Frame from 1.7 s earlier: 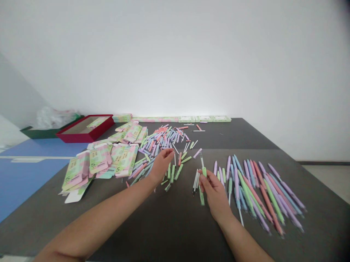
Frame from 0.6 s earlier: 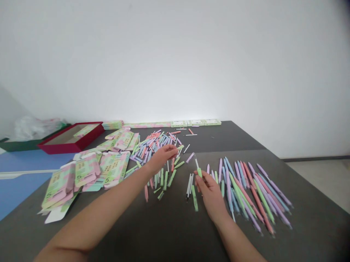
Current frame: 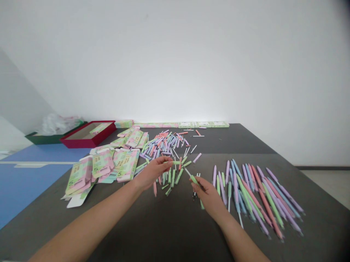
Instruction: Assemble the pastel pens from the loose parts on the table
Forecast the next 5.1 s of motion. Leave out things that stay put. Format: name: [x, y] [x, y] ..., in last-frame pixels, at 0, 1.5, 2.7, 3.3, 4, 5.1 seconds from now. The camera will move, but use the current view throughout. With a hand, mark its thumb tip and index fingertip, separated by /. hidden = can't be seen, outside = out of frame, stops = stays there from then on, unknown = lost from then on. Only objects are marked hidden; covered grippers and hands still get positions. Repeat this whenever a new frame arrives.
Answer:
green pen with refill: [193, 179] [191, 180] [188, 185] [189, 190] [186, 189] [218, 204]
green pen tip section: [176, 162] [179, 173] [176, 176] [177, 179] [178, 180] [214, 177]
left hand: [174, 163]/[174, 164] [185, 176]/[185, 177] [183, 180]/[184, 181] [184, 182]/[185, 184] [185, 184]/[186, 185] [186, 185]/[190, 185]
right hand: [193, 184]/[189, 182] [193, 186]/[187, 183] [188, 190]/[187, 190] [188, 190]/[185, 194] [187, 191]/[186, 197] [219, 189]/[213, 193]

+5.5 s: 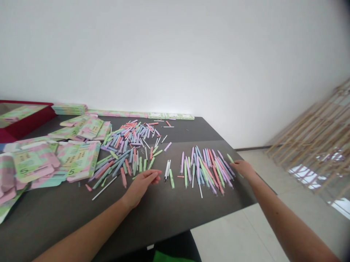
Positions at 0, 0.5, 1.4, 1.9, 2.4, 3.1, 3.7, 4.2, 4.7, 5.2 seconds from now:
green pen with refill: [232, 161] [227, 163] [221, 168] stops
left hand: [158, 173]/[162, 173] [158, 173]/[161, 173] [158, 178]/[164, 177] [160, 184]/[166, 182] [160, 184]/[167, 183] [162, 185]/[168, 183] [165, 183]/[164, 177] [162, 182]/[162, 181] [159, 177]/[159, 180] [155, 173]/[158, 168]
right hand: [231, 163]/[232, 167] [228, 163]/[225, 166] [195, 145]/[194, 143] [151, 151]/[154, 151] [148, 150]/[151, 151] [153, 152]/[159, 158] [155, 150]/[158, 154] [161, 149]/[162, 154] [166, 154]/[166, 156] [165, 153]/[162, 157]

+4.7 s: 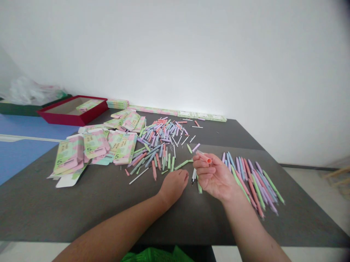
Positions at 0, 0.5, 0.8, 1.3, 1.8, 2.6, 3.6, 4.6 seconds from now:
pink pen barrel: [204, 157] [201, 160] [197, 163] [206, 161] stops
green pen barrel: hidden hidden [169, 158] [169, 158] [169, 158] [169, 158] [186, 160] [210, 157]
left hand: [187, 177]/[186, 179] [184, 172]/[187, 167] [182, 169]/[183, 165] [185, 175]/[187, 169] [179, 169]/[182, 164] [174, 165]/[174, 165] [183, 165]/[186, 168] [171, 147]/[168, 150]
right hand: [202, 156]/[202, 158] [202, 155]/[198, 159] [197, 161]/[196, 166] [204, 156]/[206, 165] [198, 176]/[203, 182] [198, 178]/[202, 186] [188, 158]/[183, 158] [205, 160]/[200, 164]

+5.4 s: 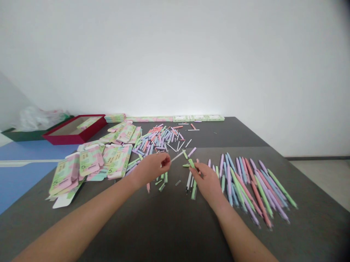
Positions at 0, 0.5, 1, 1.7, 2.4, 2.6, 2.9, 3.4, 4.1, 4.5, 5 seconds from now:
green pen barrel: [192, 164] [184, 171] [181, 171] [193, 183] [194, 189] [196, 188] [199, 187] [178, 183] [179, 179] [177, 182] [174, 185]
white pen refill: [177, 156] [170, 169] [173, 163] [160, 180] [149, 198] [158, 199] [157, 194] [180, 168] [180, 173] stops
left hand: [169, 163]/[169, 164] [162, 170]/[161, 171] [172, 160]/[172, 163] [156, 183]/[157, 180] [143, 206]/[147, 203] [153, 206]/[158, 202] [152, 198]/[154, 195] [175, 170]/[177, 170] [179, 172]/[178, 172] stops
right hand: [191, 169]/[190, 170] [186, 174]/[184, 172] [183, 176]/[180, 176] [189, 184]/[184, 181] [190, 189]/[185, 185] [190, 188]/[186, 185] [193, 187]/[188, 183] [184, 183]/[179, 182] [187, 178]/[185, 177] [185, 179]/[186, 181] [181, 182]/[178, 184]

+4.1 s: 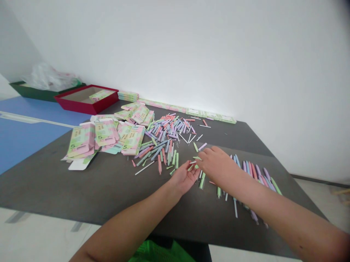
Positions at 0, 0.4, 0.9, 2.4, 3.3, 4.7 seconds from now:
green pen barrel: [196, 167] [193, 169] [190, 171] [214, 172] [239, 197] [204, 170]
white pen refill: [193, 163] [192, 163] [191, 162] [193, 156] [193, 170] [189, 169]
left hand: [191, 161]/[191, 162] [191, 161]/[193, 161] [191, 161]/[193, 161] [181, 151]/[183, 151] [205, 180]/[205, 177] [182, 150]/[187, 149]
right hand: [204, 168]/[201, 166] [200, 169]/[200, 171] [196, 171]/[192, 171] [204, 171]/[201, 173] [215, 190]/[216, 188] [205, 172]/[197, 174]

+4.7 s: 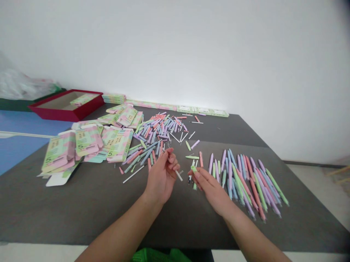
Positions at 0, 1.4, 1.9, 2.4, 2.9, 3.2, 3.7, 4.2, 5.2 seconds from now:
green pen barrel: [195, 171] [198, 165] [199, 163] [199, 163] [200, 163] [199, 163] [200, 165] [198, 168] [194, 169]
white pen refill: [177, 173] [196, 159] [198, 158] [198, 158] [198, 157] [197, 157] [199, 159] [194, 163] [190, 164]
left hand: [169, 153]/[174, 151] [168, 143]/[167, 145] [166, 144]/[165, 141] [167, 145]/[167, 147] [193, 165]/[190, 168] [196, 167]/[192, 170] [196, 165]/[196, 166] [182, 152]/[182, 153] [185, 157]/[185, 160]
right hand: [196, 173]/[188, 176] [198, 165]/[193, 171] [199, 165]/[194, 170] [198, 164]/[194, 170] [199, 163]/[197, 173] [198, 165]/[194, 170] [198, 163]/[194, 171] [196, 168]/[195, 178] [191, 170]/[192, 180]

